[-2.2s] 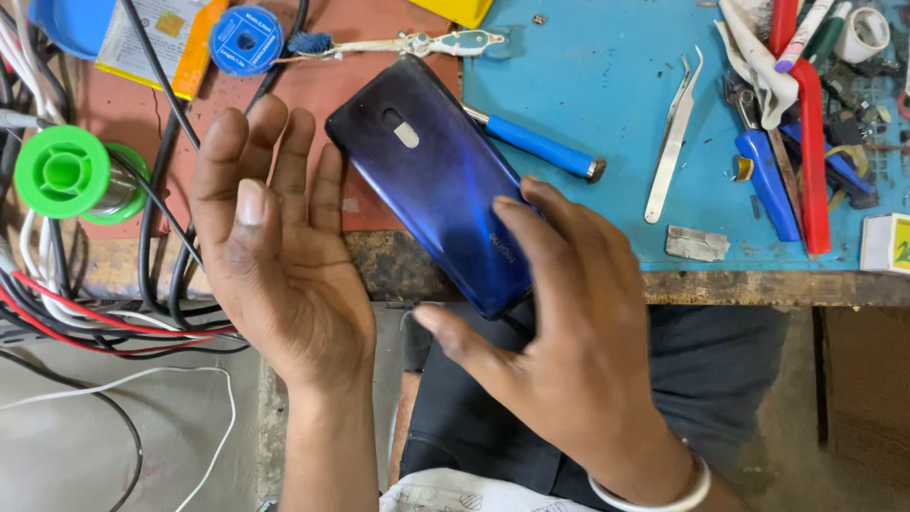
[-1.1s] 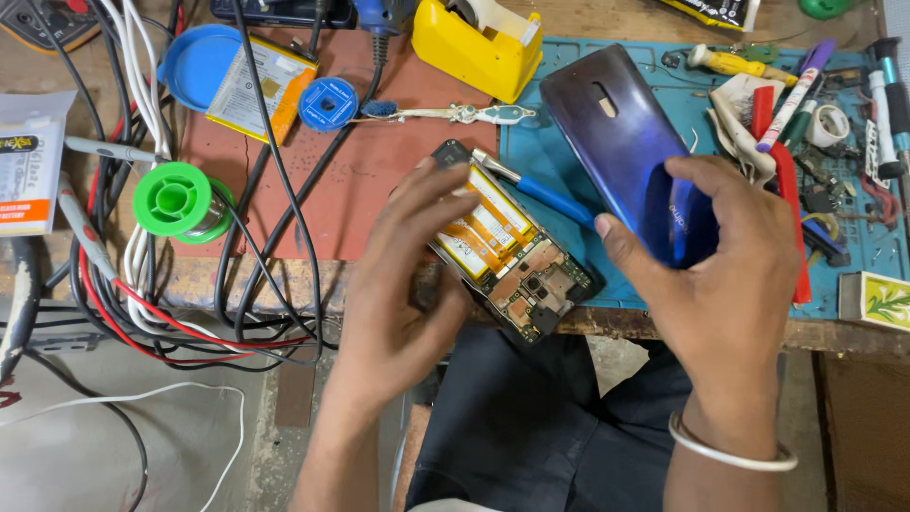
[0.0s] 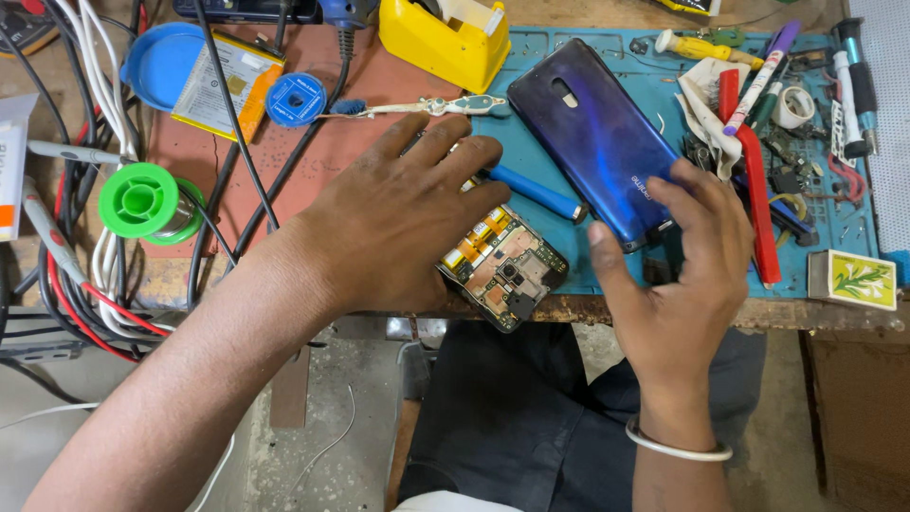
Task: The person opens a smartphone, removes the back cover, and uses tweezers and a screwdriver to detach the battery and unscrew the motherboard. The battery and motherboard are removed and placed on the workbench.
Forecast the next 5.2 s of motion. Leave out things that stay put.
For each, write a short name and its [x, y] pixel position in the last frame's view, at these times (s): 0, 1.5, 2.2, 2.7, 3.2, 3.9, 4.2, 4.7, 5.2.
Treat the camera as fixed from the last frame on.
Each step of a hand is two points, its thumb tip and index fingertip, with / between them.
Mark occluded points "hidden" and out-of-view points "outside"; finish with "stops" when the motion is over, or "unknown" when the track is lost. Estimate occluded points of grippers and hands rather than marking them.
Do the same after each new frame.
blue phone back cover: [597, 142] [544, 252] [435, 258] stops
opened phone body with battery: [491, 249] [316, 236] [420, 331] [428, 335] [426, 335] [414, 337] [405, 346] [361, 348] [328, 324]
black phone midframe with metal plate: hidden hidden [463, 235] [463, 235] [462, 238] [527, 188] [522, 204] [557, 184] [465, 291]
left hand: [462, 300]/[501, 190] [330, 269]/[328, 195] [428, 369]/[436, 264] [438, 379]/[438, 262] [432, 377]/[430, 264] [411, 379]/[422, 265] [411, 402]/[413, 264] [325, 393]/[393, 269] [285, 349]/[379, 251]
right hand: [602, 226]/[654, 197] [609, 308]/[643, 275] [542, 320]/[554, 250] [575, 220]/[581, 168] [485, 313]/[532, 203] [546, 277]/[645, 142] [542, 292]/[621, 151] [609, 265]/[636, 91] [573, 281]/[466, 220]

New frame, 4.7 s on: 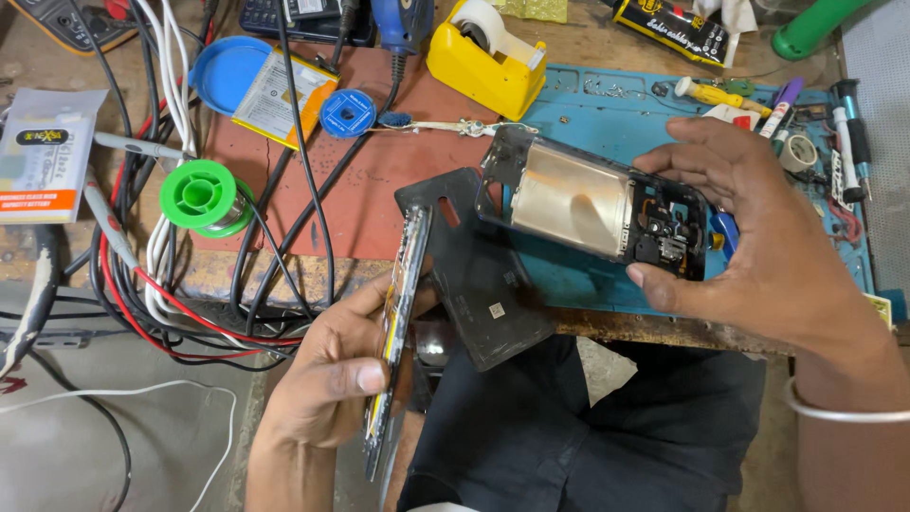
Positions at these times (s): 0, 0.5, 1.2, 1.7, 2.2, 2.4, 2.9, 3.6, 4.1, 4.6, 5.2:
blue phone back cover: [473, 267] [473, 267] [473, 267] [473, 267] [425, 220] hidden hidden hidden hidden hidden hidden
opened phone body with battery: [397, 341] [372, 317] [408, 342] [431, 372] [431, 371] [434, 371] [432, 369] [452, 295] [522, 263] stops
black phone midframe with metal plate: [593, 206] [501, 296] [478, 272] [491, 279] [491, 283] [476, 272] [488, 254] [469, 173] [469, 173] [469, 173] [468, 160]
blue-handled pry tool: [551, 199] [551, 199] [551, 199] [551, 199] [551, 199] [551, 199] [551, 199] [551, 199] [551, 199] [551, 199] [561, 150]
left hand: [373, 377]/[428, 272] [340, 333]/[417, 253] [392, 355]/[428, 266] [413, 399]/[454, 311] [406, 402]/[442, 292] [408, 406]/[441, 292] [404, 402]/[431, 292] [463, 362]/[433, 287] [452, 335]/[466, 299] [473, 321]/[409, 226] [486, 312]/[425, 218]
right hand: [633, 284]/[671, 131] [596, 297]/[516, 230] [562, 267]/[574, 215] [452, 313]/[546, 216] [491, 341]/[536, 207] [464, 336]/[524, 203] [519, 323]/[532, 177] [508, 269]/[513, 193] [553, 315]/[546, 282] [557, 298]/[559, 275] [525, 209]/[571, 141]

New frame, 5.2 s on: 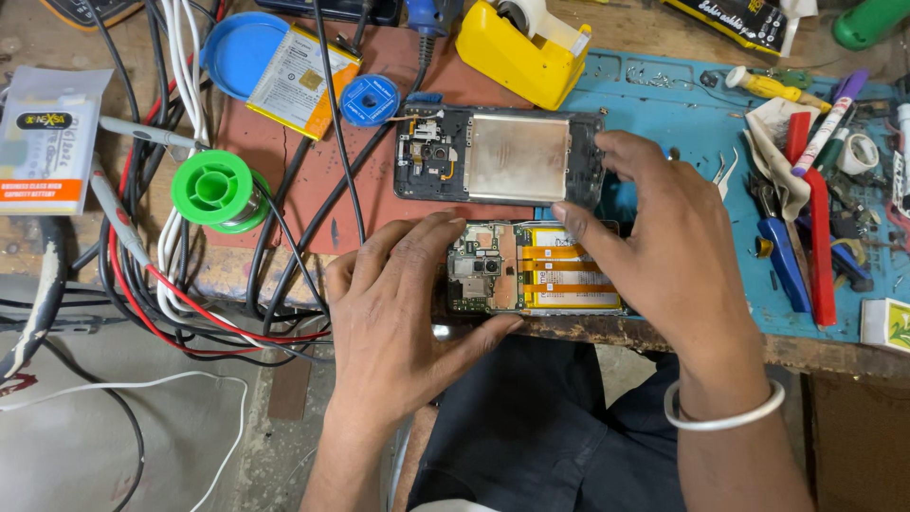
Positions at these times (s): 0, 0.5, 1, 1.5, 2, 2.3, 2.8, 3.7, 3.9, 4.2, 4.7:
blue-handled pry tool: [597, 143] [611, 102] [618, 98] [618, 98] [618, 98] [618, 98] [618, 98] [618, 98] [618, 98] [623, 123] [695, 141]
white toothbrush with blue bristles: [425, 98] [425, 98] [425, 98] [425, 98] [413, 97] [415, 91] [528, 106] [771, 137] stops
yellow tape dispenser: [522, 51] [522, 51] [518, 33] stops
left hand: [513, 324]/[451, 222] [515, 303]/[423, 180] [509, 267]/[406, 157] [510, 269]/[412, 163] [495, 254]/[411, 177] [484, 243]/[403, 172] [420, 230]/[390, 164] [431, 218]/[377, 140] [430, 219]/[383, 145] [438, 220]/[396, 162] [436, 213]/[387, 158]
right hand: [556, 212]/[610, 139] [621, 104]/[626, 64] [559, 57]/outside [527, 87]/[527, 71] [436, 89]/[440, 77] [436, 72]/[437, 69] outside [586, 226]/[619, 107] [640, 157]/[657, 65] [629, 139]/[605, 82] [707, 167]/[722, 127]

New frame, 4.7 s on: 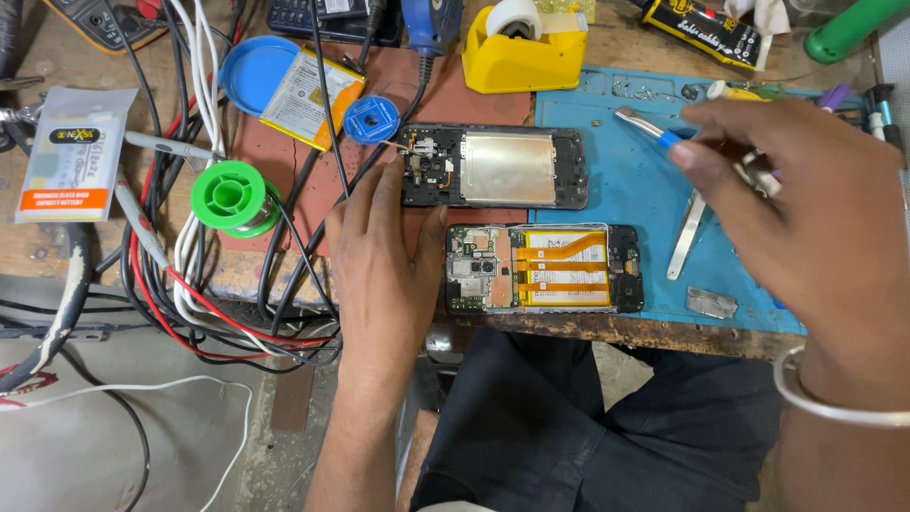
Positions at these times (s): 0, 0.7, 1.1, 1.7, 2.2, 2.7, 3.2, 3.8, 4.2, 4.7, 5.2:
opened phone body with battery: [543, 267] [538, 265] [530, 264] [531, 262] [525, 263] [532, 264] [531, 267] [539, 264] [542, 266] [535, 273] [541, 268]
curved metal tweezers: [688, 228] [688, 228] [688, 228] [688, 228] [688, 228] [688, 228] [688, 228] [688, 228] [688, 228] [697, 212] [794, 327]
left hand: [437, 212]/[392, 161] [507, 287]/[467, 216] [519, 319]/[471, 202] [515, 317]/[468, 212] [514, 318]/[462, 245] [513, 317]/[463, 246] [507, 319]/[465, 245] [516, 319]/[464, 249] stops
right hand: [685, 167]/[698, 131] [568, 259]/[583, 189] [512, 246]/[513, 177] [565, 236]/[529, 154] [511, 250]/[475, 168] [539, 280]/[510, 198] [526, 290]/[494, 216] [604, 216]/[606, 177] [795, 238]/[820, 226] [686, 227]/[715, 228] [777, 340]/[802, 335]

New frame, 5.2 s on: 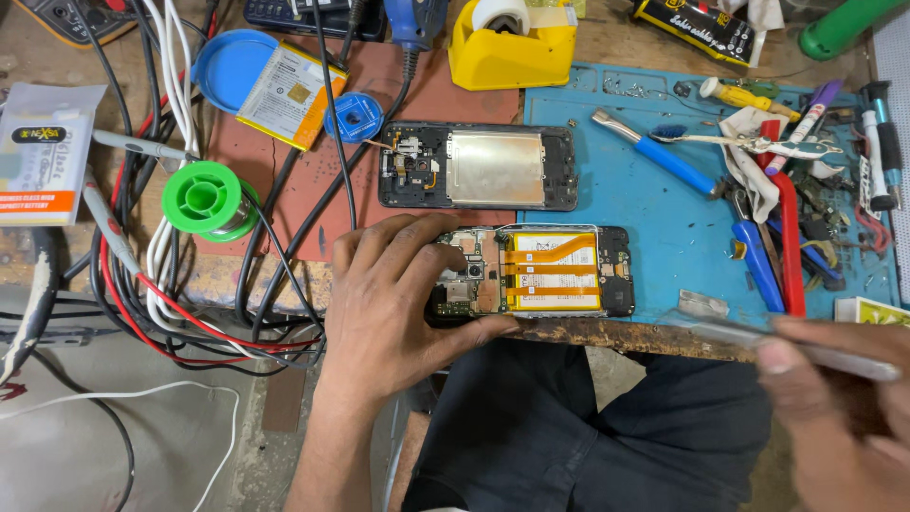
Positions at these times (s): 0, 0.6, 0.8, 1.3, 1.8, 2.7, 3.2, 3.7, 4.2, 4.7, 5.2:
curved metal tweezers: [789, 346] [567, 385] [547, 371] [546, 363] [549, 367] [541, 340] [546, 341] [551, 334] [545, 329] [591, 365] [642, 352]
left hand: [509, 327]/[454, 263] [511, 330]/[456, 242] [507, 326]/[459, 234] [505, 331]/[461, 236] [507, 333]/[460, 236] [508, 325]/[461, 238] [508, 323]/[463, 238] [509, 326]/[463, 238] [510, 326]/[464, 238] [511, 334]/[462, 231] [513, 344]/[469, 235]
right hand: [770, 345]/[794, 339] [555, 379]/[572, 363] [531, 370]/[555, 347] [525, 360]/[545, 342] [525, 359]/[541, 351] [514, 338]/[539, 323] [520, 335]/[542, 320] [522, 326]/[547, 301] [520, 336]/[535, 320] [557, 355]/[584, 340] [591, 334]/[624, 324]

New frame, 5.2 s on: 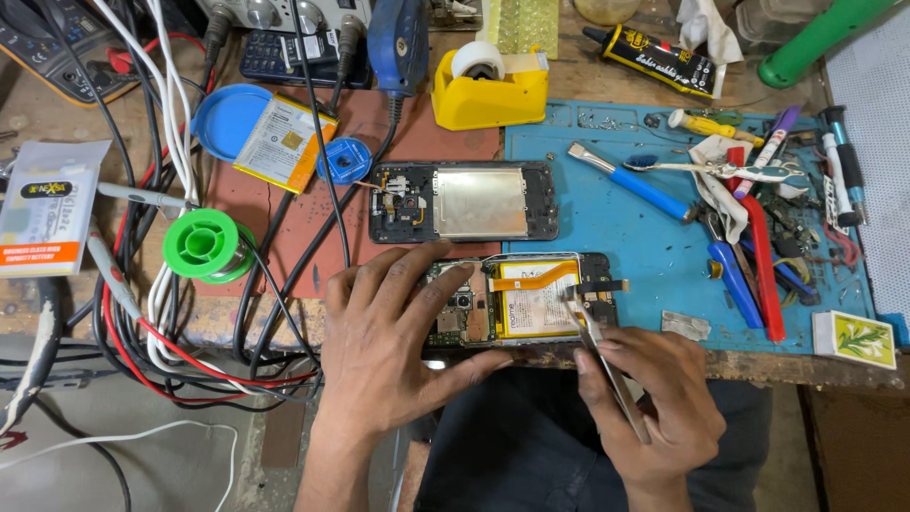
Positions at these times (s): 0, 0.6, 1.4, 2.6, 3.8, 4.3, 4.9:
curved metal tweezers: [607, 367] [639, 372] [705, 340] [735, 357] [618, 402] [685, 355] [638, 333]
left hand: [505, 365]/[459, 263] [597, 370]/[540, 279] [645, 363]/[574, 269] [671, 371]/[651, 271] [472, 286]/[493, 244] [546, 359]/[506, 223] [538, 355]/[505, 224]
right hand: [580, 354]/[609, 343] [693, 427]/[660, 365] [745, 388]/[694, 330] [759, 412]/[742, 368] [588, 394]/[614, 370] [649, 359]/[684, 334] [624, 356]/[629, 323]

